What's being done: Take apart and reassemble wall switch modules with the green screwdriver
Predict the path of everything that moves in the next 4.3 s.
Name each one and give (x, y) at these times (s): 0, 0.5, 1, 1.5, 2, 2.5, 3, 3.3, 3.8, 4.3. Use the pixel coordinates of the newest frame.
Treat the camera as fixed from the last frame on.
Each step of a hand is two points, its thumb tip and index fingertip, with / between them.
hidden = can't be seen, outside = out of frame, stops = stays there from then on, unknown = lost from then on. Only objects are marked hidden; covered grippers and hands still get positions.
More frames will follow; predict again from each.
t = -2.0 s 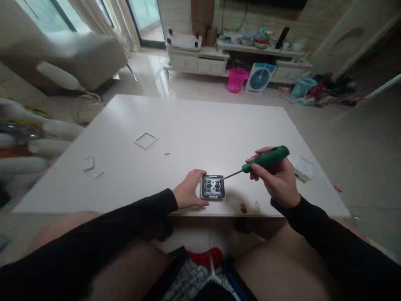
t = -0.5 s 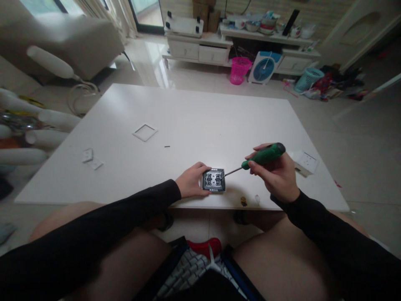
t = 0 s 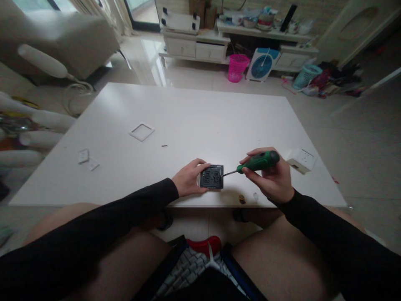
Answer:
green screwdriver: (253, 164) (250, 166) (242, 172) (242, 170) (244, 171) (244, 170) (246, 166) (244, 168) (236, 154) (231, 160)
right hand: (240, 171)/(247, 156) (238, 174)/(243, 160) (232, 179)/(234, 167) (229, 177)/(234, 164) (230, 176)/(236, 164) (231, 177)/(236, 164) (232, 173)/(239, 160) (231, 174)/(238, 163) (231, 159)/(229, 142) (221, 166)/(228, 158)

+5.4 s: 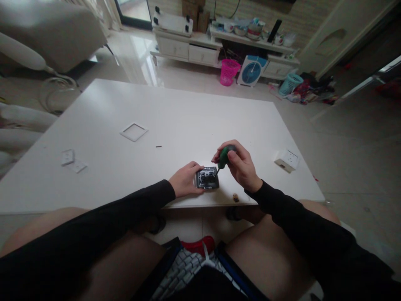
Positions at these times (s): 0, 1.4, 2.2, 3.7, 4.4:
green screwdriver: (224, 157) (230, 160) (236, 158) (212, 178) (222, 180)
dark-faced switch module in white box: (207, 178) (207, 178) (202, 181) (198, 177) (198, 178)
left hand: (204, 190)/(207, 171) (202, 190)/(204, 171) (197, 194)/(197, 172) (197, 190)/(198, 167) (199, 194)/(198, 163)
right hand: (227, 152)/(221, 151) (232, 152)/(220, 153) (234, 146)/(225, 150) (202, 191)/(201, 167) (206, 196)/(200, 163)

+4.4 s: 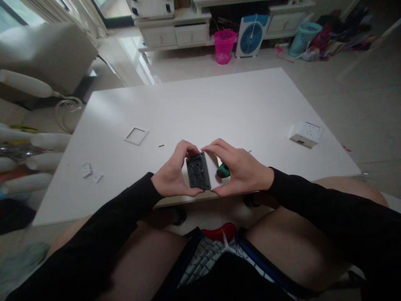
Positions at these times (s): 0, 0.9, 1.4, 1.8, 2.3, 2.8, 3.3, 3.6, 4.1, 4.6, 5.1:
green screwdriver: (226, 170) (231, 173) (237, 168) (234, 168) (233, 165) (231, 162) (225, 162) (225, 165) (239, 134) (227, 138) (224, 140)
dark-faced switch module in white box: (200, 171) (200, 178) (203, 171) (197, 174) (197, 170) (196, 163) (198, 165) (207, 169) stops
left hand: (204, 187)/(198, 155) (205, 205)/(202, 157) (201, 208)/(193, 144) (198, 211)/(187, 148) (198, 198)/(191, 145) (199, 191)/(196, 145) (201, 181)/(201, 152) (209, 184)/(207, 161) (210, 182)/(210, 159) stops
right hand: (211, 189)/(199, 155) (215, 199)/(197, 156) (220, 199)/(211, 140) (219, 201)/(211, 141) (217, 190)/(208, 140) (212, 185)/(204, 142) (214, 179)/(205, 150) (221, 181)/(213, 159) (231, 138)/(233, 125) (221, 144)/(229, 122) (218, 147)/(225, 127)

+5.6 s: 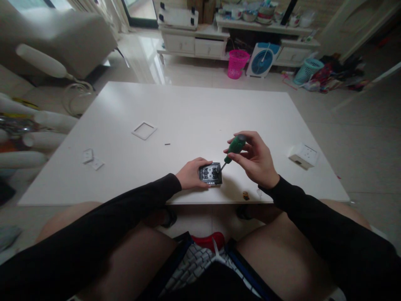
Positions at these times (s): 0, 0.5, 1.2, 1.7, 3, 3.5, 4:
green screwdriver: (234, 150) (234, 149) (234, 149) (232, 149) (227, 153) (230, 148) (225, 151)
right hand: (226, 156)/(235, 138) (226, 156)/(235, 138) (226, 156)/(237, 138) (227, 156)/(231, 137) (217, 161)/(224, 147) (226, 155)/(226, 128) (232, 154)/(221, 135)

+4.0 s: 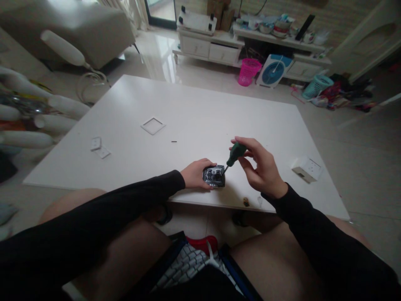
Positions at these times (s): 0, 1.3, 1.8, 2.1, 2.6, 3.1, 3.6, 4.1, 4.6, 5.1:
right hand: (240, 159)/(233, 139) (238, 163)/(235, 143) (232, 163)/(234, 145) (236, 163)/(232, 142) (232, 163)/(236, 145) (238, 162)/(236, 143) (239, 160)/(240, 143) (234, 161)/(238, 148) (232, 163)/(234, 147) (238, 162)/(235, 143)

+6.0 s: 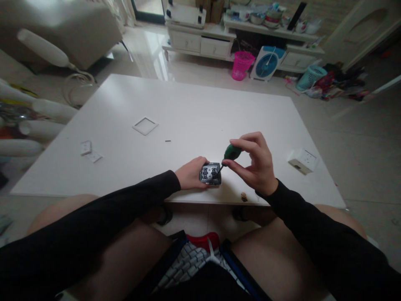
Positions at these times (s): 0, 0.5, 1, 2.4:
right hand: (227, 161)/(228, 143) (234, 157)/(230, 136) (228, 157)/(228, 136) (230, 159)/(233, 133)

